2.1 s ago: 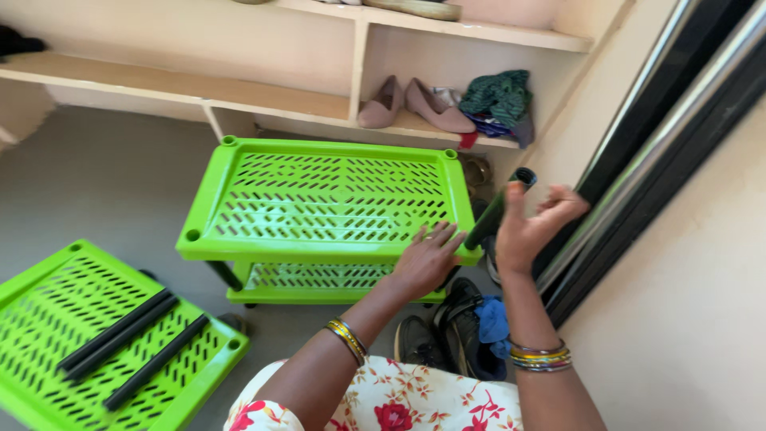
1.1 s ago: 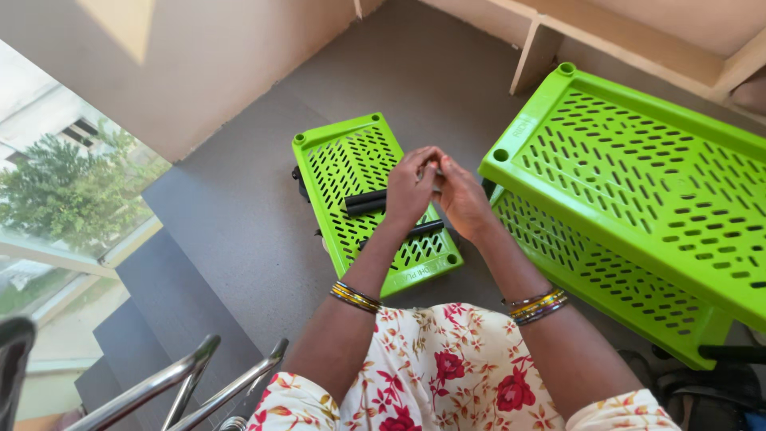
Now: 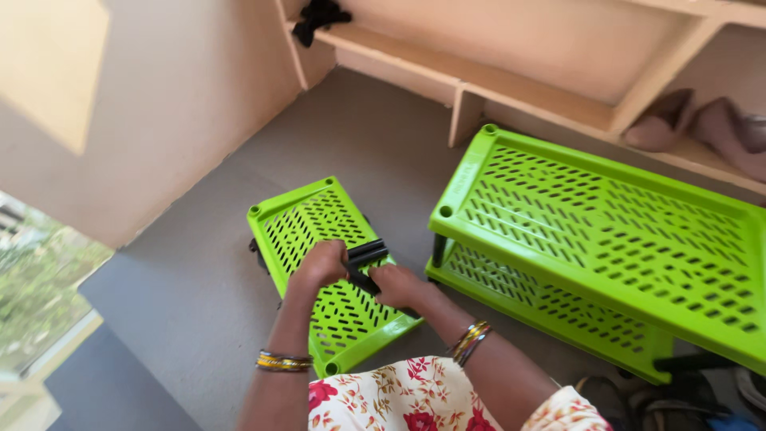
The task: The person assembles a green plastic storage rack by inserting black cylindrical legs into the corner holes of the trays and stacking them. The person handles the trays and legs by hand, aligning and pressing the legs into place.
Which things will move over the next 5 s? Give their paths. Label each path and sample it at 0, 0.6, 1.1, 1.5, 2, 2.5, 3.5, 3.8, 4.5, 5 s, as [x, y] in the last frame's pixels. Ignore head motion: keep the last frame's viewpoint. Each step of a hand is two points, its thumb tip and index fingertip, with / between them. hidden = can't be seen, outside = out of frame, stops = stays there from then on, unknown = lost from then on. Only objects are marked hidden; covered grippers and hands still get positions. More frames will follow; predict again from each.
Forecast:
black cylindrical leg: [365, 284] [702, 202] outside outside outside outside outside outside outside outside
left hand: [345, 274]/[343, 259] [626, 215]/[598, 191] [679, 341]/[679, 273] [648, 299]/[693, 271] [649, 314]/[689, 281] [656, 315]/[702, 279] [659, 317]/[694, 281] [649, 323]/[685, 285] [662, 314]/[696, 283] [668, 315]/[702, 281]
right hand: [380, 295]/[379, 282] [667, 208]/[698, 186] outside outside outside outside outside outside outside outside

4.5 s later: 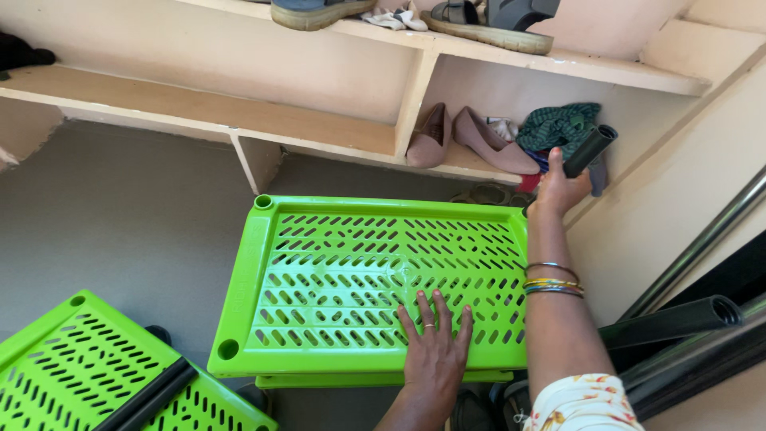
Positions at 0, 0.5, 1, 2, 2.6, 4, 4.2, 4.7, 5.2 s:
black cylindrical leg: [571, 168] [579, 163] [572, 171] [562, 167] [565, 168] [569, 161] [510, 302] stops
black cylindrical leg: [156, 402] [156, 402] [156, 402] [156, 402] [156, 402] [156, 402] [156, 402] [156, 402] [176, 396]
left hand: [451, 345]/[466, 303] [455, 345]/[469, 301] [451, 351]/[469, 303] [450, 340]/[465, 293] [448, 354]/[466, 297] [471, 364]/[475, 300] [426, 310]/[400, 269] [9, 380]/[67, 352] outside/[123, 427]
right hand: [553, 147]/[561, 157] [569, 140]/[590, 145] [565, 137]/[572, 146] [552, 140]/[562, 148] [554, 137]/[563, 148] [527, 178]/[565, 184] [418, 205]/[423, 194] [66, 368]/[57, 329] [162, 415]/[156, 389]

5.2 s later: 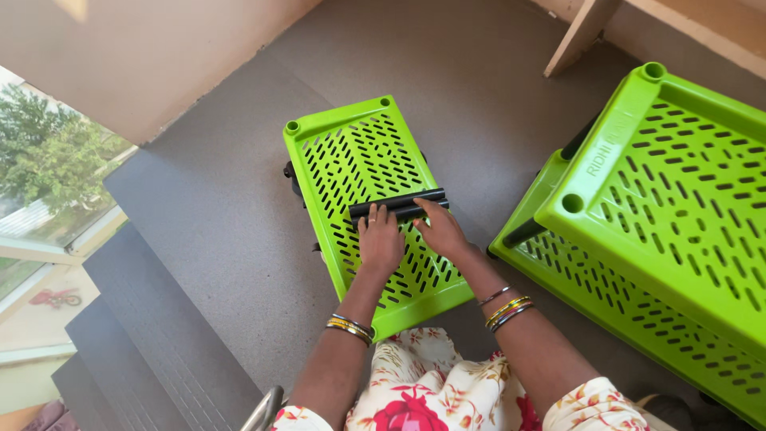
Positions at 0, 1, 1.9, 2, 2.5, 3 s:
black cylindrical leg: [402, 213] [445, 169] [591, 144] [592, 141] [585, 126] [578, 131]
left hand: [400, 235]/[390, 212] [499, 220]/[479, 182] [691, 198]/[727, 115] [692, 185]/[720, 107] [721, 148]/[714, 81] [725, 145]/[726, 53]
right hand: [415, 221]/[417, 199] [463, 218]/[457, 173] [611, 183]/[616, 152] [611, 179]/[617, 147] [584, 203]/[611, 146] [580, 170]/[586, 145]

